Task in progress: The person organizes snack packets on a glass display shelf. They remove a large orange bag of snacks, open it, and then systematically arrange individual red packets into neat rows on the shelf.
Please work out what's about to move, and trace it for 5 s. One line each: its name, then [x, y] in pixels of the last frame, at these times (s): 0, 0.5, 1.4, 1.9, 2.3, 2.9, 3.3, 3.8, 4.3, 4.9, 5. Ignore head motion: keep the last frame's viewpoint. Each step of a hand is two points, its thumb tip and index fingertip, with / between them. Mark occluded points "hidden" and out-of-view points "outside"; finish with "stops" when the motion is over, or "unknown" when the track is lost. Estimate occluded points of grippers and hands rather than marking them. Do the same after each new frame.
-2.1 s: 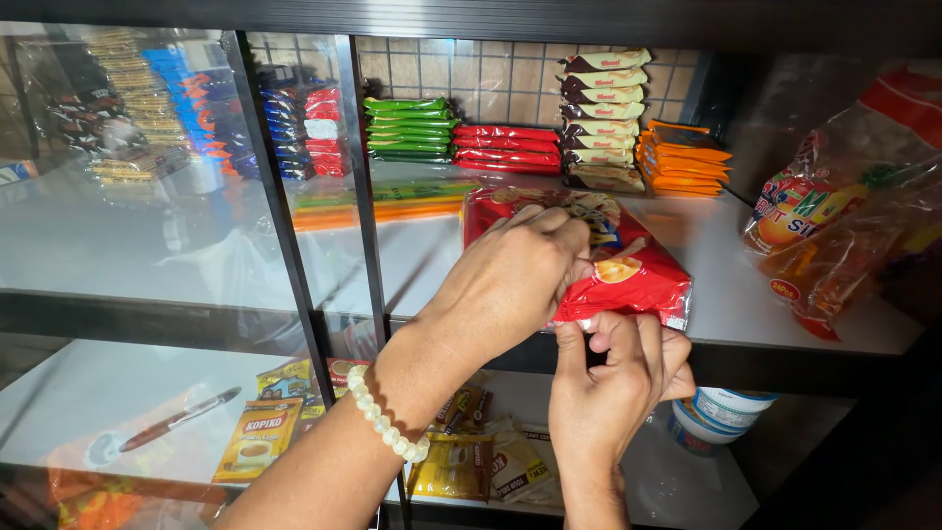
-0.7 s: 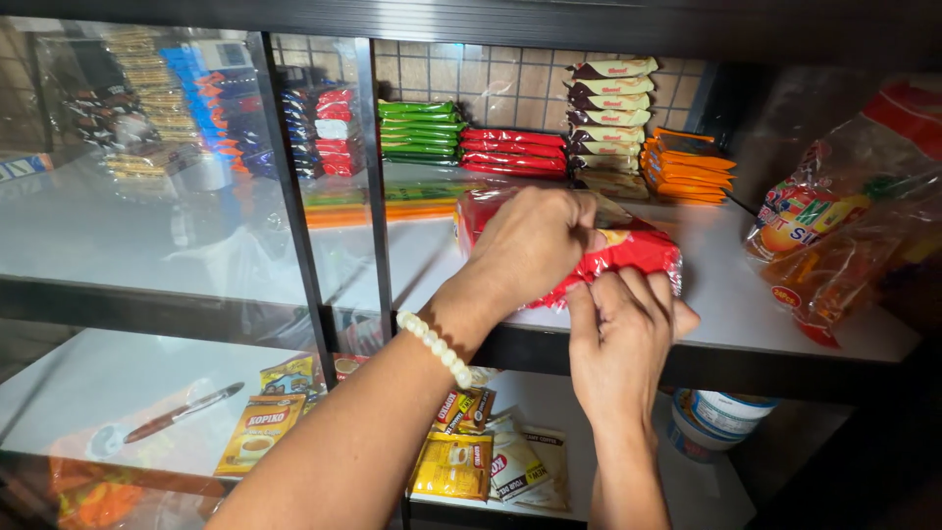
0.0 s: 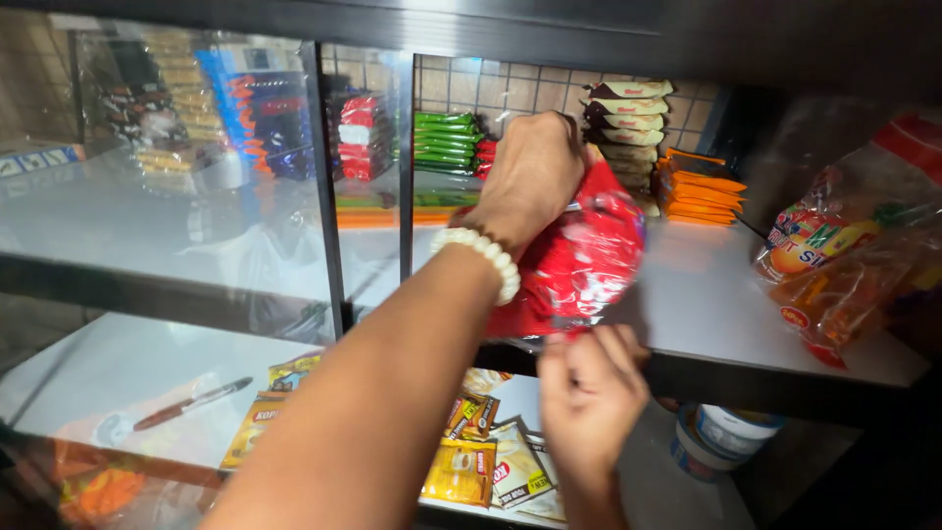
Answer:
large red Fita cracker multipack bag: [571, 258] [547, 289] [675, 260] [664, 259] stops
pack of orange and green sticks: [405, 209] [405, 209] [405, 209] [405, 209] [418, 182] [415, 196] [385, 220] [346, 223] [319, 231] stops
stack of red cracker packets: [486, 159] [486, 159] [486, 159] [486, 159] [486, 159] [486, 159] [486, 159] [546, 108] [534, 115] stops
left hand: [586, 154]/[571, 153] [610, 207]/[579, 183] [586, 282]/[552, 267] [616, 253]/[612, 227] [494, 219]/[506, 199] [534, 212]/[515, 193] [528, 215]/[525, 204] [501, 216]/[499, 215] [494, 220]/[488, 202] [497, 226]/[492, 210] [496, 227]/[491, 209]
right hand: [578, 323]/[591, 358] [628, 246]/[670, 233] [792, 171]/[819, 185] [605, 188]/[625, 136] [568, 191]/[564, 170] [567, 180]/[555, 150] [558, 189]/[564, 173] [565, 194]/[562, 189] [560, 193]/[568, 189] [569, 200]/[576, 197] [570, 200]/[577, 198]

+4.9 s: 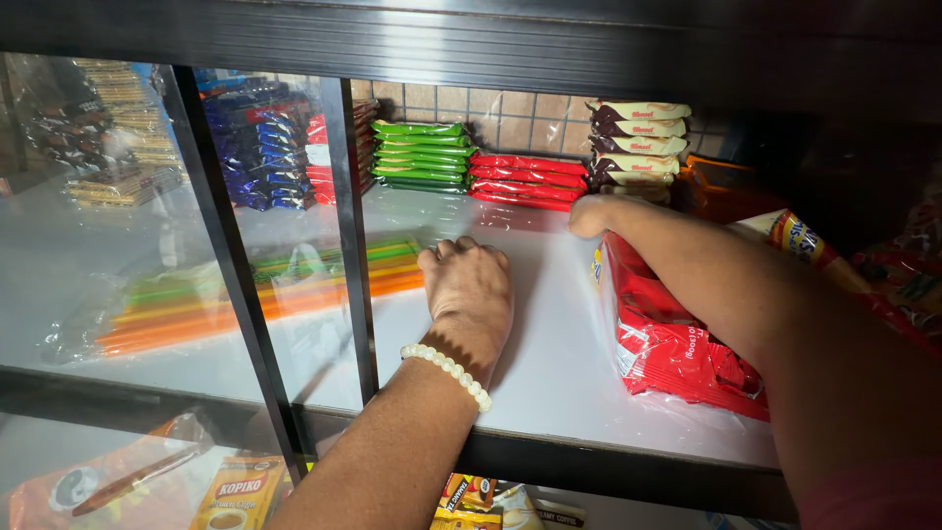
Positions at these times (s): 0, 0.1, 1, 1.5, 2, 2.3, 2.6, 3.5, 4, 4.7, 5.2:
large red Fita cracker multipack bag: [687, 324] [687, 324] [687, 324] [687, 324] [687, 324] [687, 324] [687, 324] [687, 324] [687, 324] [725, 336] [761, 350]
stack of red cracker packets: [528, 181] [528, 181] [517, 193] [499, 218] [506, 260] [515, 257] [505, 252] [484, 250] [352, 271] [337, 275] [337, 275]
left hand: [485, 288]/[480, 264] [484, 289]/[478, 263] [483, 301]/[475, 266] [465, 281]/[458, 262] [445, 327]/[431, 279] [475, 327]/[446, 282] [473, 326]/[445, 282] [476, 328]/[441, 286] [457, 353]/[442, 316] [589, 359]/[583, 301] [633, 365]/[661, 333]
right hand: [571, 232]/[579, 228] [572, 233]/[580, 229] [552, 257]/[559, 243] [504, 290]/[499, 284] [509, 205]/[535, 191] [506, 228]/[547, 233] [512, 235]/[531, 226] [446, 265]/[471, 252] [280, 253]/[319, 241] [610, 270]/[590, 245] [710, 344]/[715, 320]

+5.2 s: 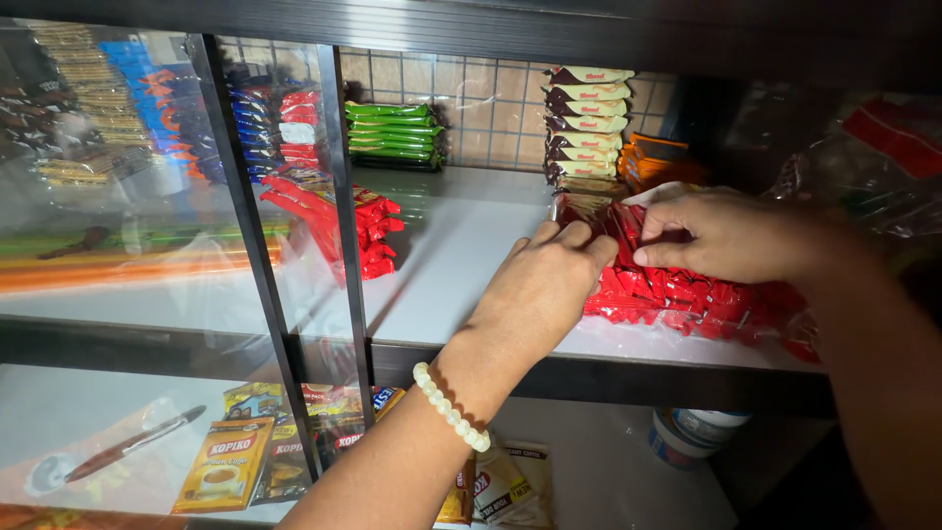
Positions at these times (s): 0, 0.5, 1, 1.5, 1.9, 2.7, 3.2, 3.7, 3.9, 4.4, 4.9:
large red Fita cracker multipack bag: [684, 280] [683, 270] [674, 269] [675, 270] [675, 269] [678, 301] [598, 260] stops
red Fita cracker packet: hidden hidden hidden [593, 250] [592, 243] [679, 248] [574, 205] [533, 175] [491, 151] [476, 169] [478, 168]
left hand: [577, 276]/[597, 250] [571, 276]/[588, 267] [569, 326]/[605, 309] [560, 301]/[554, 276] [553, 288]/[560, 257] [593, 265]/[629, 184] [492, 214]/[490, 182] [468, 200]/[460, 184] [482, 206]/[482, 205] [496, 217]/[496, 223] [496, 226]/[495, 226]
right hand: [637, 264]/[642, 247] [612, 297]/[604, 273] [627, 282]/[618, 273] [584, 303]/[600, 269] [588, 268]/[599, 263] [763, 219]/[758, 225] [594, 227]/[593, 187] [529, 172]/[517, 164] [520, 144]/[513, 141] [493, 164]/[488, 165] [507, 177]/[502, 176]

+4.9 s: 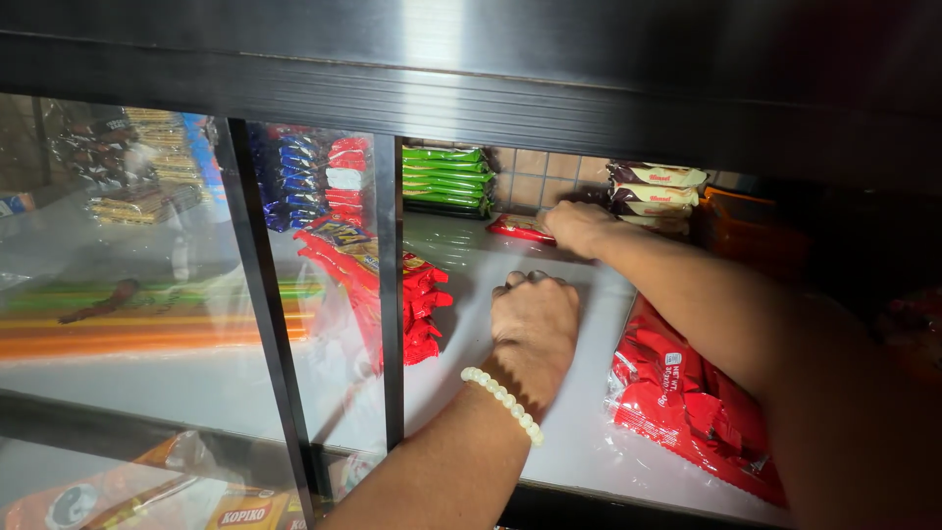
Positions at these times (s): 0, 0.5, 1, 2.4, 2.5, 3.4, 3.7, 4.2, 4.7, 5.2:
left hand: [555, 314]/[553, 310] [552, 322]/[552, 311] [550, 328]/[549, 313] [544, 301]/[536, 286] [545, 300]/[538, 286] [547, 313]/[538, 288] [550, 311]/[541, 287] [552, 306]/[541, 287] [551, 310]/[542, 290] [566, 318]/[560, 297]
right hand: [566, 243]/[560, 241] [559, 254]/[562, 244] [555, 254]/[563, 244] [560, 252]/[565, 239] [558, 251]/[562, 234] [552, 252]/[554, 233] [544, 250]/[548, 237] [536, 240]/[544, 231] [537, 236]/[537, 221] [601, 256]/[574, 236]

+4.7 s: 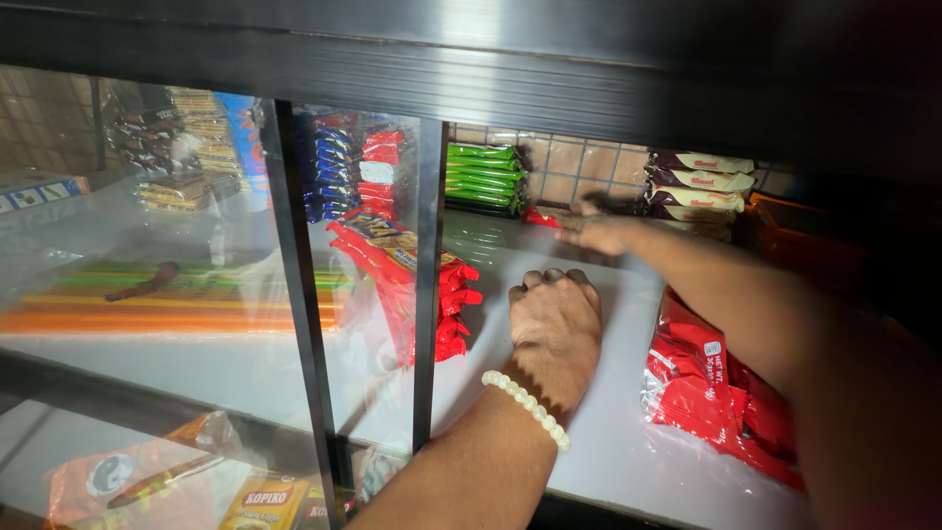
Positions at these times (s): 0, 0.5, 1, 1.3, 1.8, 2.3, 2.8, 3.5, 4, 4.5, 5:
large red Fita cracker multipack bag: [721, 386] [721, 386] [874, 477] [867, 464] [691, 370] stops
red Fita cracker packet: hidden hidden hidden outside [857, 456] [630, 189] [578, 206] [555, 208] [557, 208] [567, 208] [570, 211]
left hand: [573, 312]/[564, 292] [588, 321]/[583, 299] [732, 431]/[737, 384] [722, 406]/[732, 397] [664, 217]/[663, 231] [559, 234]/[504, 209] [568, 267]/[524, 210] [584, 295]/[564, 252] [583, 302]/[564, 257] [587, 305]/[568, 261] [591, 307]/[568, 263]
right hand: [558, 238]/[558, 223] [626, 258]/[598, 237] [762, 432]/[750, 359] [816, 427]/[805, 382] [742, 359]/[702, 245] [607, 202]/[603, 169] [583, 218]/[571, 190] [571, 222]/[573, 214] [580, 230]/[580, 220] [574, 228]/[568, 196] [587, 227]/[572, 201]

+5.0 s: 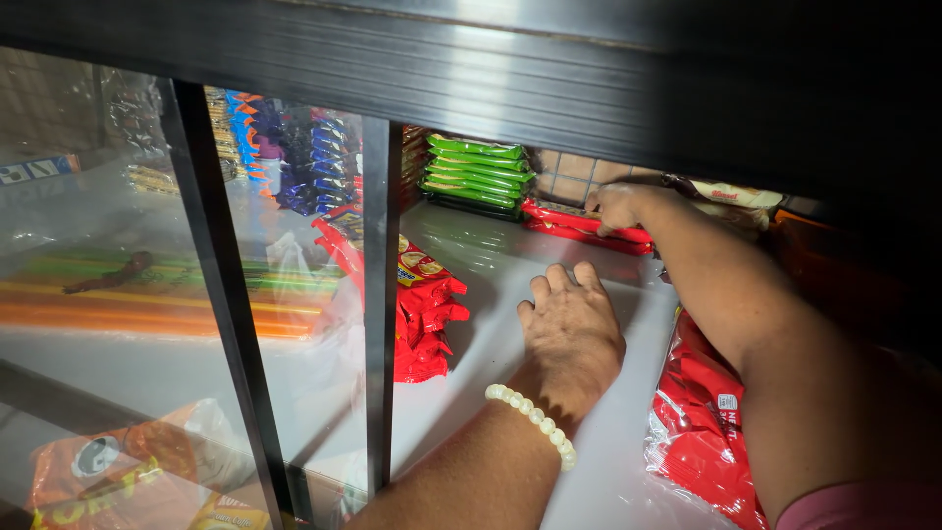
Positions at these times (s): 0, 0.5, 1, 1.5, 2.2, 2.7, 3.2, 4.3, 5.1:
large red Fita cracker multipack bag: [709, 420] [709, 420] [709, 420] [709, 420] [865, 506] [852, 498] [842, 478] [796, 437] [796, 437]
red Fita cracker packet: hidden hidden hidden hidden hidden [744, 429] [744, 417] [647, 290] [631, 312]
left hand: [599, 334]/[577, 281] [597, 335]/[577, 284] [598, 337]/[574, 283] [594, 296]/[580, 263] [745, 478]/[737, 412] [710, 504]/[719, 448] [746, 488]/[720, 445] [522, 224]/[552, 238] [547, 231]/[520, 213]
right hand: [602, 238]/[588, 208] [608, 241]/[592, 213] [606, 250]/[590, 212] [625, 238]/[590, 206] [754, 456]/[746, 415] [755, 505]/[767, 475] [747, 434]/[765, 449] [667, 318]/[646, 261] [591, 303]/[601, 294]

